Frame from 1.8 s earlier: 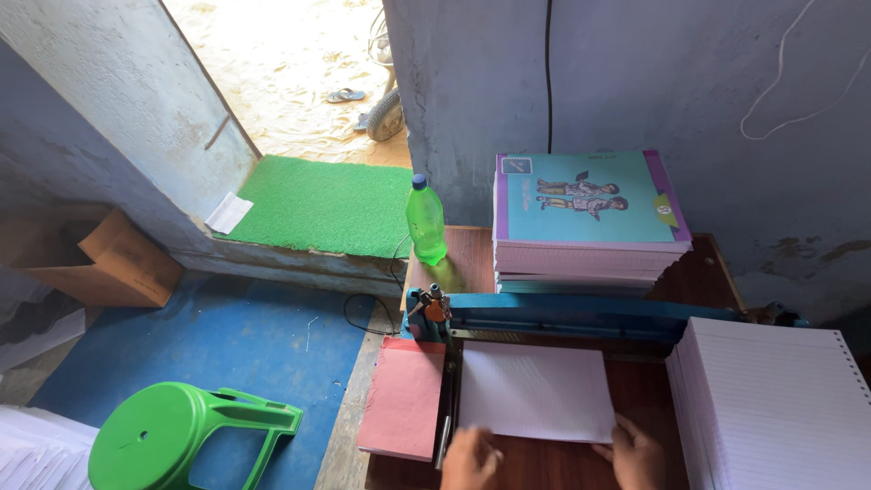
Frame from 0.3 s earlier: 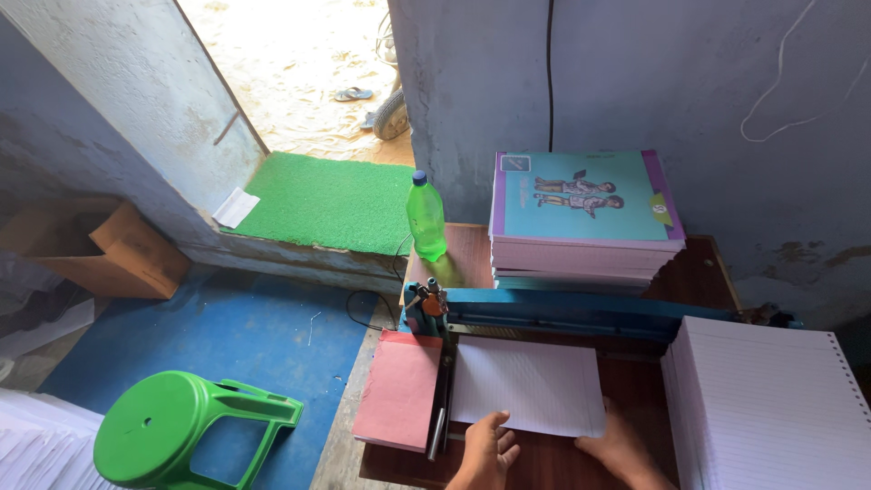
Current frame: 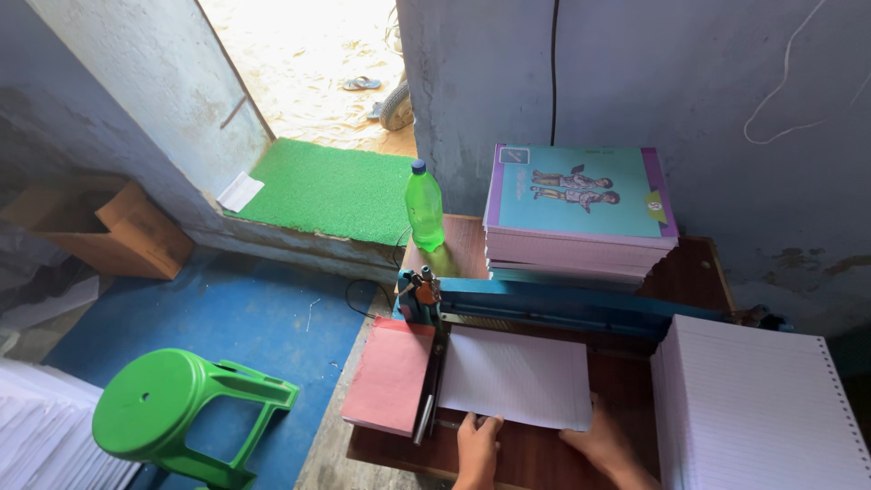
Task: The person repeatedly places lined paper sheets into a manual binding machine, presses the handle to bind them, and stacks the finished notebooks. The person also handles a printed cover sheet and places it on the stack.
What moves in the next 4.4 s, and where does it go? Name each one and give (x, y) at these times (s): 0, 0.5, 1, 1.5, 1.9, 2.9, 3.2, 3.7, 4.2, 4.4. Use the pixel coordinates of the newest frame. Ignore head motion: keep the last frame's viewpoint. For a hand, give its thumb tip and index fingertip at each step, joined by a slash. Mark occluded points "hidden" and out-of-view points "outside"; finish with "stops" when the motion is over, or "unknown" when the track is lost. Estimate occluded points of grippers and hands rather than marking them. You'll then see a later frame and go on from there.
lined paper bundle with teal back cover: (516, 378) (517, 377) (520, 379) (520, 378) (521, 379) (520, 380) (527, 392) (532, 387) (563, 356) (567, 353)
left hand: (502, 407)/(497, 404) (515, 405)/(471, 387) (520, 420)/(471, 396) (520, 422)/(470, 394) (523, 422)/(471, 399) (514, 425)/(477, 405) (534, 460)/(545, 422) (527, 416)/(537, 400) (514, 346)/(521, 335) (513, 335)/(522, 326)
right hand: (553, 427)/(582, 385) (555, 426)/(582, 384) (561, 429)/(588, 388) (560, 428)/(592, 387) (561, 428)/(591, 387) (581, 413)/(591, 397) (585, 439)/(596, 427) (596, 418)/(589, 410) (596, 377)/(593, 361) (616, 379)/(611, 369)

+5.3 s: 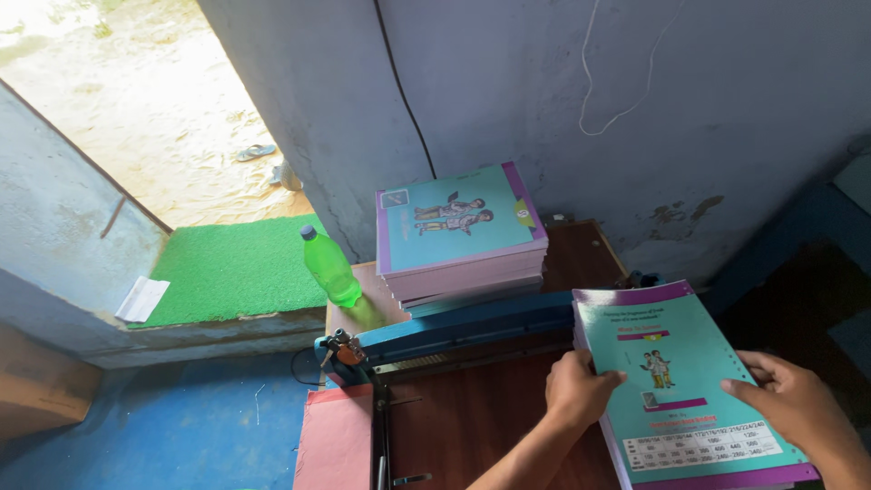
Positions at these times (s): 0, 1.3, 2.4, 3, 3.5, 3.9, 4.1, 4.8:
lined paper bundle with teal back cover: (670, 381) (675, 375) (664, 372) (605, 357) stops
left hand: (622, 375)/(607, 376) (613, 376)/(596, 363) (662, 412)/(602, 378) (530, 331)/(516, 319) (416, 287)/(391, 253) (411, 277)/(396, 254) stops
right hand: (725, 387)/(742, 366) (722, 388)/(746, 377) (715, 358)/(732, 382) (612, 294)/(621, 263) (499, 265)/(495, 242) (506, 257)/(504, 243) stops

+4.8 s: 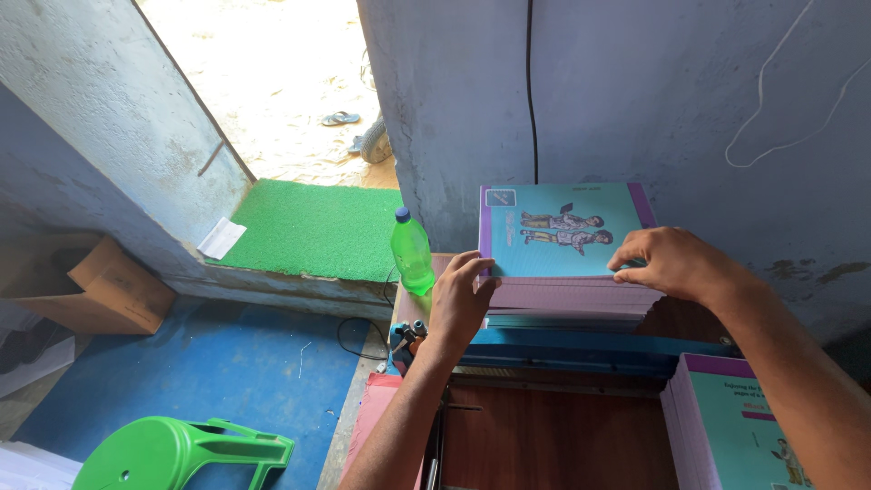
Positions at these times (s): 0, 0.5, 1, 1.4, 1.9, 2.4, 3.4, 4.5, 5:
lined paper bundle with teal front cover: (566, 230) (566, 229) (565, 229) (564, 228) (569, 255) (570, 271) (552, 417) (547, 424) (547, 424)
left hand: (497, 281)/(491, 261) (497, 282)/(490, 259) (503, 285)/(490, 260) (527, 270)/(525, 244) (513, 282)/(522, 270) (493, 297)/(500, 281) (476, 403)/(472, 399) (467, 410)/(469, 392) (467, 409)/(471, 405)
right hand: (615, 281)/(613, 270) (613, 277)/(614, 272) (612, 273)/(618, 269) (609, 267)/(617, 253) (638, 321)/(643, 285) (659, 315)/(655, 296) (631, 440)/(628, 425) (632, 439)/(622, 427) (628, 432)/(621, 435)

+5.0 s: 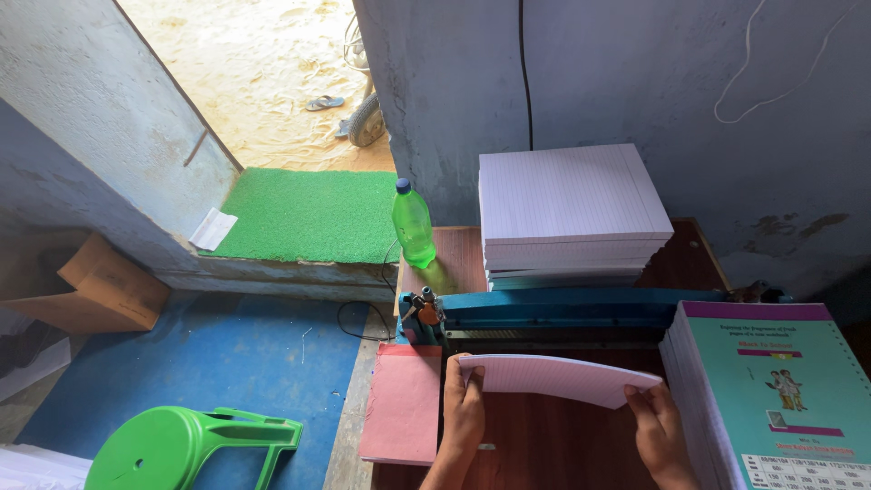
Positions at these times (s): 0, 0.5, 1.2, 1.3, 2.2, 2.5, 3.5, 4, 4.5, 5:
lined paper bundle with teal front cover: (554, 377) (557, 383) (553, 378) (554, 386) (548, 390) (546, 386) (527, 386) (525, 383) (531, 387) (533, 386)
left hand: (477, 370)/(480, 366) (475, 376)/(476, 372) (464, 399)/(475, 384) (468, 407)/(479, 393) (476, 419)/(490, 404) (473, 419)/(483, 399) (510, 419)/(519, 425) (505, 418)/(516, 425) (510, 420)/(521, 428) (513, 419)/(525, 426)
right hand: (629, 380)/(623, 384) (651, 403)/(647, 388) (650, 405)/(649, 394) (645, 416)/(642, 405) (625, 409)/(622, 411) (620, 405)/(617, 405) (603, 403)/(594, 397) (583, 428)/(584, 392) (588, 432)/(598, 390) (588, 432)/(598, 391)

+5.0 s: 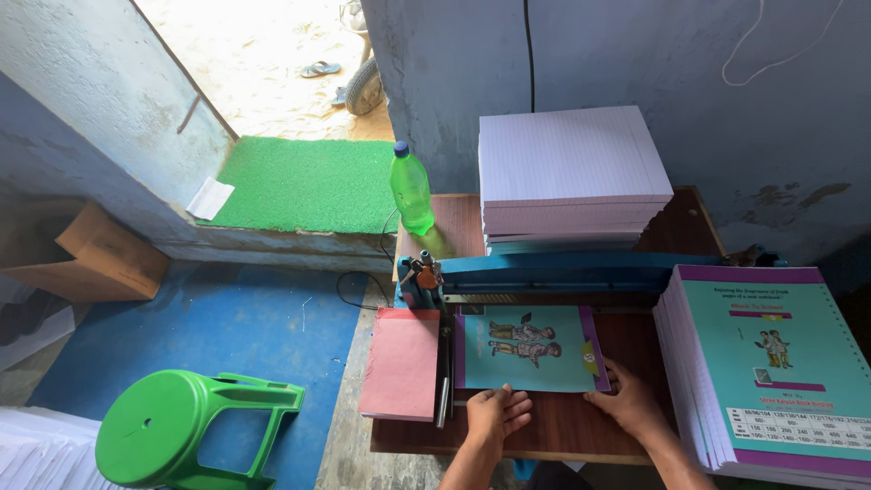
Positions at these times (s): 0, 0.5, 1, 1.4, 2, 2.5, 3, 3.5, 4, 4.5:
lined paper bundle with teal front cover: (528, 348) (527, 345) (526, 344) (525, 346) (535, 350) (549, 357) (591, 331) (667, 290) (805, 346) (827, 361)
left hand: (508, 379)/(519, 386) (507, 380)/(517, 387) (508, 379)/(517, 388) (508, 380)/(520, 388) (507, 384)/(518, 391) (535, 416)/(537, 384) (533, 358)/(541, 345) (554, 299)/(556, 283) (683, 339)/(670, 338) (705, 353)/(689, 360)
right hand: (580, 391)/(591, 354) (580, 393)/(592, 356) (579, 391)/(591, 353) (580, 390)/(594, 352) (595, 377)/(591, 375) (602, 390)/(604, 390) (641, 338)/(619, 344) (649, 327)/(646, 321) (795, 366)/(809, 362) (814, 390)/(847, 379)

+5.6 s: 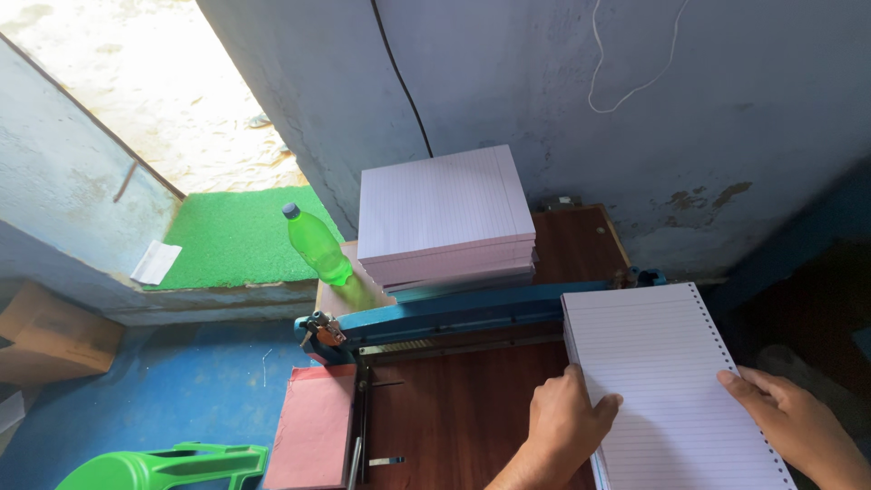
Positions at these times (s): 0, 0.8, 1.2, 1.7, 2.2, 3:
lined paper bundle with teal front cover: (670, 392) (583, 369) stops
left hand: (615, 401)/(583, 391) (544, 362)/(524, 344) (466, 321)/(453, 314) (439, 321)/(427, 314) (434, 319)/(422, 310) (400, 248)/(397, 215)
right hand: (718, 378)/(752, 389) (647, 303)/(669, 276) (468, 253)/(467, 230) (470, 245)/(473, 236) (474, 239)/(477, 233) (469, 231)/(473, 227)

